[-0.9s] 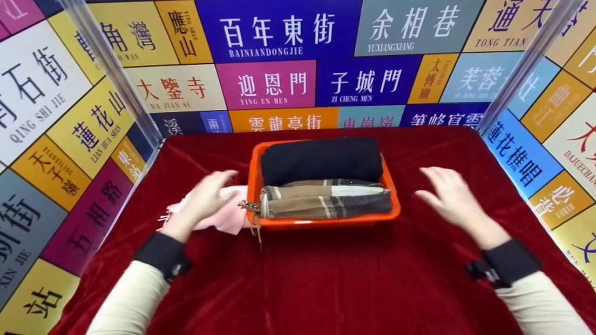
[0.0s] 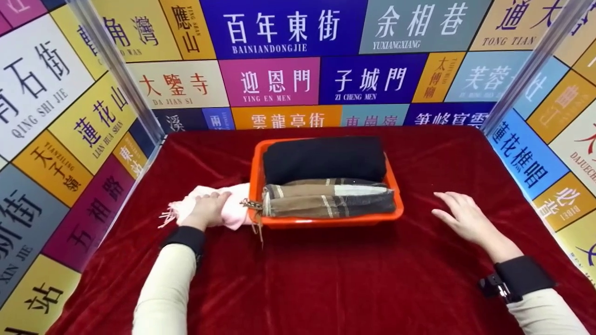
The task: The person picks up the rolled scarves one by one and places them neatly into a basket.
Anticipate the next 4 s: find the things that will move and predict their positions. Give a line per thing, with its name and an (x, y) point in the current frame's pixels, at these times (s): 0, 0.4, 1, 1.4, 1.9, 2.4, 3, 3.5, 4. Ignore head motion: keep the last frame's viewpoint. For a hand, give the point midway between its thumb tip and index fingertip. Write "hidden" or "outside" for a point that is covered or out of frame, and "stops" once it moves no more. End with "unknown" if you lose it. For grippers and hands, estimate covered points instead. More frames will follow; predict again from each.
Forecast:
rolled pink scarf: (210, 207) (211, 206) (205, 194) (213, 173) (302, 223) (332, 255) stops
left hand: (234, 202) (232, 201) (217, 190) (224, 170) (302, 216) (338, 247) (341, 242) (317, 251) (314, 247)
right hand: (438, 199) (437, 201) (441, 200) (434, 199) (433, 201) (423, 202) (417, 225) (364, 250) (360, 247)

